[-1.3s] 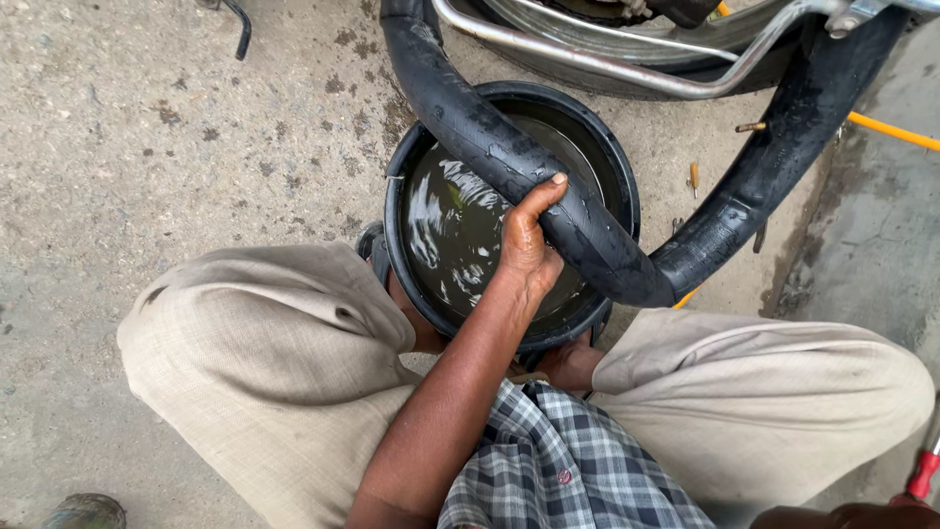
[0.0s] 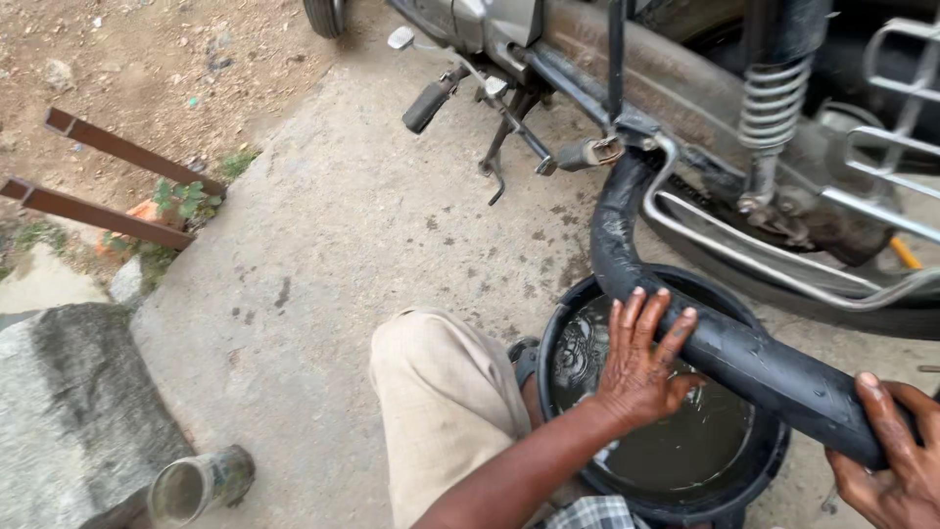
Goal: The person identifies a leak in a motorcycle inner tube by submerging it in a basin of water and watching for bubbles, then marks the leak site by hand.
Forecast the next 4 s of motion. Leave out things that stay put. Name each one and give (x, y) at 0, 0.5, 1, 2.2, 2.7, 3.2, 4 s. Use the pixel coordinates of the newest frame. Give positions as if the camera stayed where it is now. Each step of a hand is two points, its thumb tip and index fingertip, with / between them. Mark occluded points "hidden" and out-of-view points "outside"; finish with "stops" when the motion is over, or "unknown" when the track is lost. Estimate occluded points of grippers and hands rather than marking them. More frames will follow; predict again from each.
black rubber inner tube: (771, 373) (775, 383) (637, 378) (631, 358) (627, 365) (631, 363) (657, 357)
left hand: (685, 375)/(674, 303) (686, 320)/(744, 298) (602, 345)/(612, 331) (602, 342)/(601, 332) (595, 352)/(597, 347) (600, 344)/(597, 341) (614, 313)/(630, 307)
right hand: (834, 438)/(846, 389) (818, 470)/(825, 425) (676, 436)/(656, 387) (655, 398)/(640, 375) (664, 393)/(636, 371) (668, 394)/(645, 363) (656, 401)/(688, 343)

